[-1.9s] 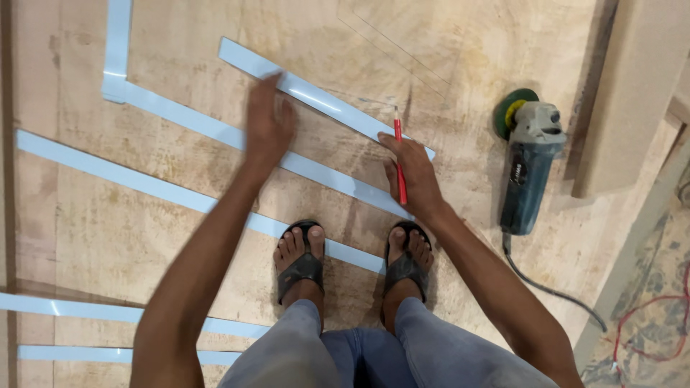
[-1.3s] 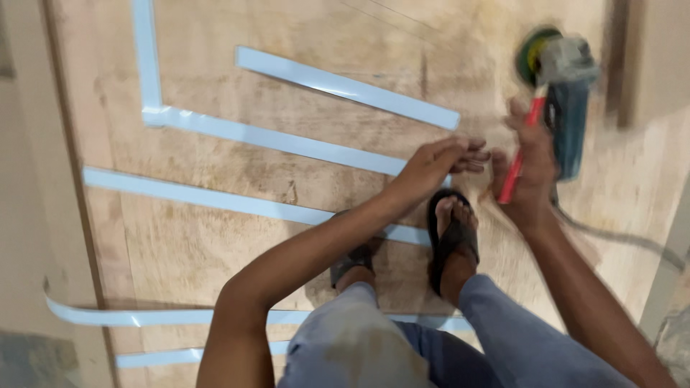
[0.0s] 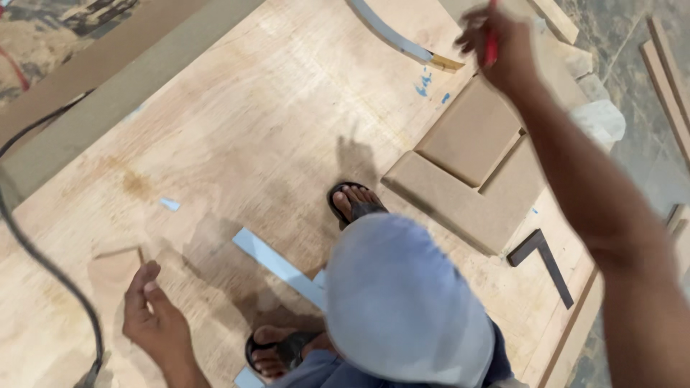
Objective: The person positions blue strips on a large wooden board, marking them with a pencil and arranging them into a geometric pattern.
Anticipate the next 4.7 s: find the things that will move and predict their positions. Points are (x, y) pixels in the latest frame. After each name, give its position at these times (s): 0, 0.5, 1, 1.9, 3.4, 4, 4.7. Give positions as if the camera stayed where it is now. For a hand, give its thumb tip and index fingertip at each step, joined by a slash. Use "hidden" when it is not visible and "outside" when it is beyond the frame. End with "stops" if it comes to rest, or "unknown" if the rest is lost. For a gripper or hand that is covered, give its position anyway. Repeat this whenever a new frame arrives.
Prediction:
red pencil: (492, 32) (408, 32) (439, 30) outside outside outside outside
curved grey strip offcut: (397, 41) (378, 38) (403, 46) (435, 10) stops
right hand: (478, 29)/(469, 25) (393, 52)/(402, 31) (427, 35)/(432, 35) outside outside outside outside

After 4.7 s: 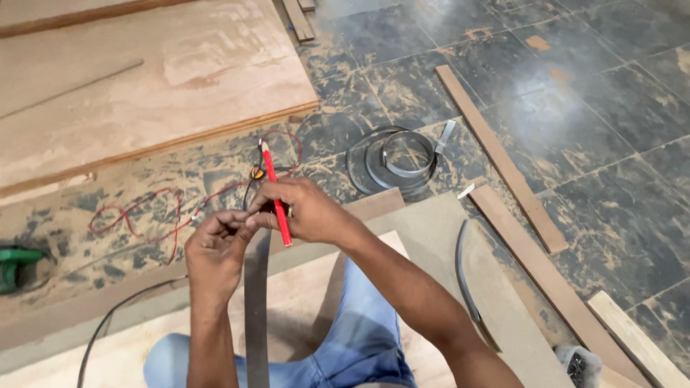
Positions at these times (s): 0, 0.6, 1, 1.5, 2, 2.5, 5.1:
red pencil: (275, 193) (241, 202) (207, 174) (128, 222) (79, 357) hidden outside
light blue strip with grey back: (257, 302) (186, 281) (165, 301) outside outside outside outside
left hand: (252, 225)/(246, 216) (239, 304)/(174, 287) (153, 348)/(106, 345) outside outside outside outside
right hand: (253, 224)/(259, 208) (218, 200)/(214, 202) (190, 191)/(188, 190) (105, 214)/(113, 241) (64, 364)/(77, 370) outside outside

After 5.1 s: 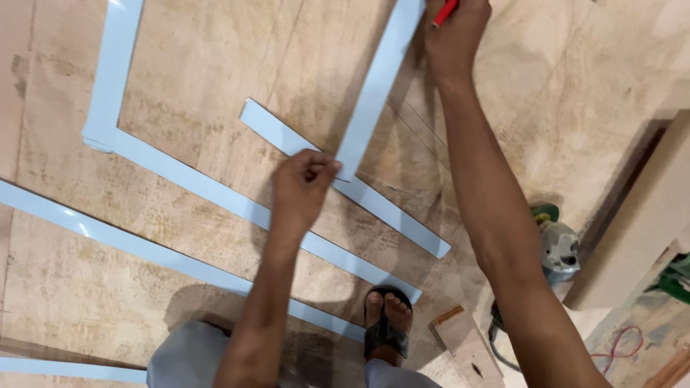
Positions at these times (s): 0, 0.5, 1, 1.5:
red pencil: (445, 12) (453, 23) (523, 47) (489, 220)
light blue strip with grey back: (379, 82) (405, 86) (415, 88) (398, 152)
left hand: (335, 165)/(336, 164) (367, 160)/(366, 162) (350, 147)/(347, 142) (322, 121)/(306, 91)
right hand: outside/(438, 7) outside/(461, 11) (505, 17)/(506, 35) (484, 204)/(474, 209)

